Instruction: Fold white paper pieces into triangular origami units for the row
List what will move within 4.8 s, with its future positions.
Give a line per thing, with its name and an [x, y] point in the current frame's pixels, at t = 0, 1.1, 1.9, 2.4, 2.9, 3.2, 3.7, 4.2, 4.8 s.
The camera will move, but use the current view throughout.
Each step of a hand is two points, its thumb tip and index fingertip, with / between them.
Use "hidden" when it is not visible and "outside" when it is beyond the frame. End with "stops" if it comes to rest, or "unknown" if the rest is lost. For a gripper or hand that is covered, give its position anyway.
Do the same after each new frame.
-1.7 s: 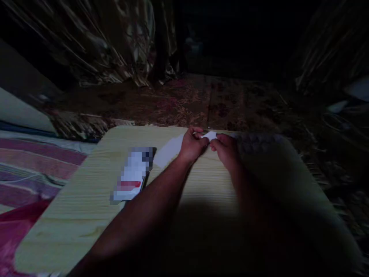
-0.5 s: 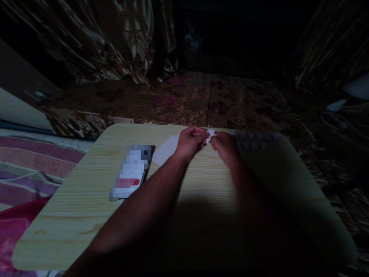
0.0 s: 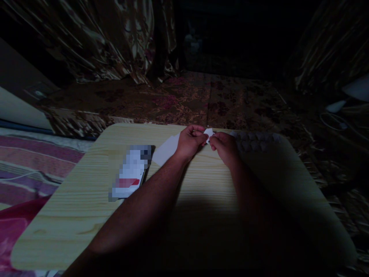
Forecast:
small folded white origami unit: [209, 135] [208, 133] [208, 132] [210, 132] [210, 132] [208, 132] [211, 136] [212, 136] [214, 141]
left hand: [210, 136]/[203, 131] [209, 135]/[201, 130] [208, 133]/[200, 130] [206, 132]/[203, 132] [208, 134]/[205, 135] [211, 134]/[205, 135] [212, 136]/[207, 136] [212, 135]/[207, 136] [214, 139]/[212, 138]
right hand: [210, 137]/[211, 144] [209, 139]/[210, 144] [208, 140]/[208, 143] [211, 138]/[211, 141] [211, 138]/[212, 142] [209, 138]/[209, 142] [216, 132]/[216, 136] [216, 132]/[216, 136] [215, 135]/[215, 137]

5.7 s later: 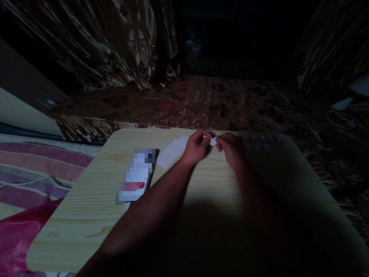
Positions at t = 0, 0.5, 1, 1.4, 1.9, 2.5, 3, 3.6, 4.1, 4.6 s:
small folded white origami unit: [212, 142] [211, 146] [209, 147] [209, 145] [209, 146] [209, 145] [209, 145] [209, 145] [206, 132] [211, 133]
left hand: [212, 138]/[211, 139] [214, 142]/[212, 142] [212, 143]/[212, 142] [211, 143]/[211, 142] [212, 143]/[212, 143] [211, 142]/[211, 143] [211, 143]/[213, 143] [210, 142]/[210, 142] [204, 133]/[200, 132] [210, 135]/[206, 134]
right hand: [216, 138]/[216, 141] [214, 144]/[215, 141] [214, 145]/[215, 142] [213, 145]/[215, 143] [214, 144]/[215, 144] [215, 143]/[216, 143] [216, 143]/[217, 142] [217, 142]/[218, 142] [217, 137]/[219, 139] [214, 137]/[214, 139]

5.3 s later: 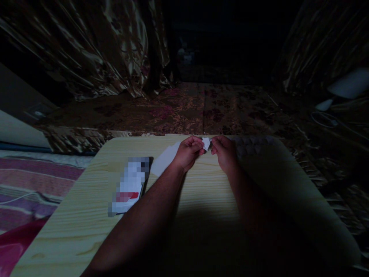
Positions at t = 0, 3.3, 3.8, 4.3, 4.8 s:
small folded white origami unit: [206, 143] hidden [269, 148] stops
left hand: [205, 144]/[201, 143] [216, 150]/[211, 150] [217, 154]/[215, 155] [200, 157]/[201, 157] [184, 157]/[180, 153]

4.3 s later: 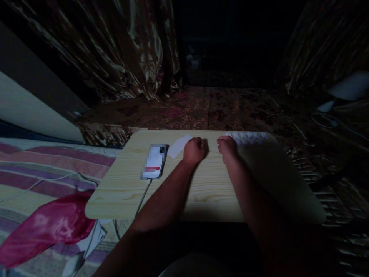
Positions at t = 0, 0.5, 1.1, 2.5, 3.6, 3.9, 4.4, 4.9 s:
white paper sheet: hidden [172, 150] [193, 140] [189, 138] [204, 146] [207, 141] stops
left hand: [204, 143]/[204, 144] [191, 144]/[189, 141] [190, 145]/[186, 140] [185, 142]/[183, 138] [205, 138]/[199, 141] [207, 135]/[202, 133] [203, 134]/[202, 127] [201, 130]/[201, 133]

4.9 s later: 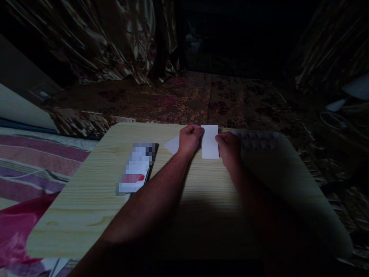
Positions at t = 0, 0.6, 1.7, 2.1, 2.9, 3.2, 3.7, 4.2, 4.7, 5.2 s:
white paper sheet: [210, 142] [207, 144] [207, 145] [212, 140] [210, 137] [209, 135] [208, 134] [208, 135] [207, 134] [210, 140]
left hand: [203, 128]/[202, 131] [206, 130]/[204, 133] [207, 133]/[208, 130] [217, 142]/[213, 133] [211, 134]/[208, 135] [211, 133]/[207, 126] [210, 132]/[207, 126] [209, 131]/[206, 127] [209, 131]/[205, 127] [216, 139]/[213, 134]

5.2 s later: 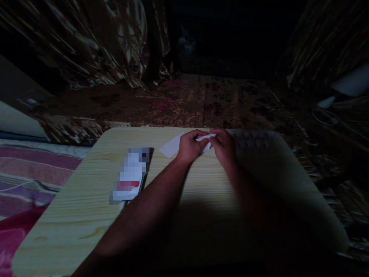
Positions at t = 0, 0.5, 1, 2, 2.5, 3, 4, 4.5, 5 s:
right hand: [210, 138]/[210, 133] [211, 138]/[213, 138] [212, 137]/[213, 137] [210, 137]/[213, 139] [210, 137]/[213, 140] [210, 137]/[213, 140] [212, 134]/[212, 141] [215, 133]/[215, 139] [217, 132]/[217, 137]

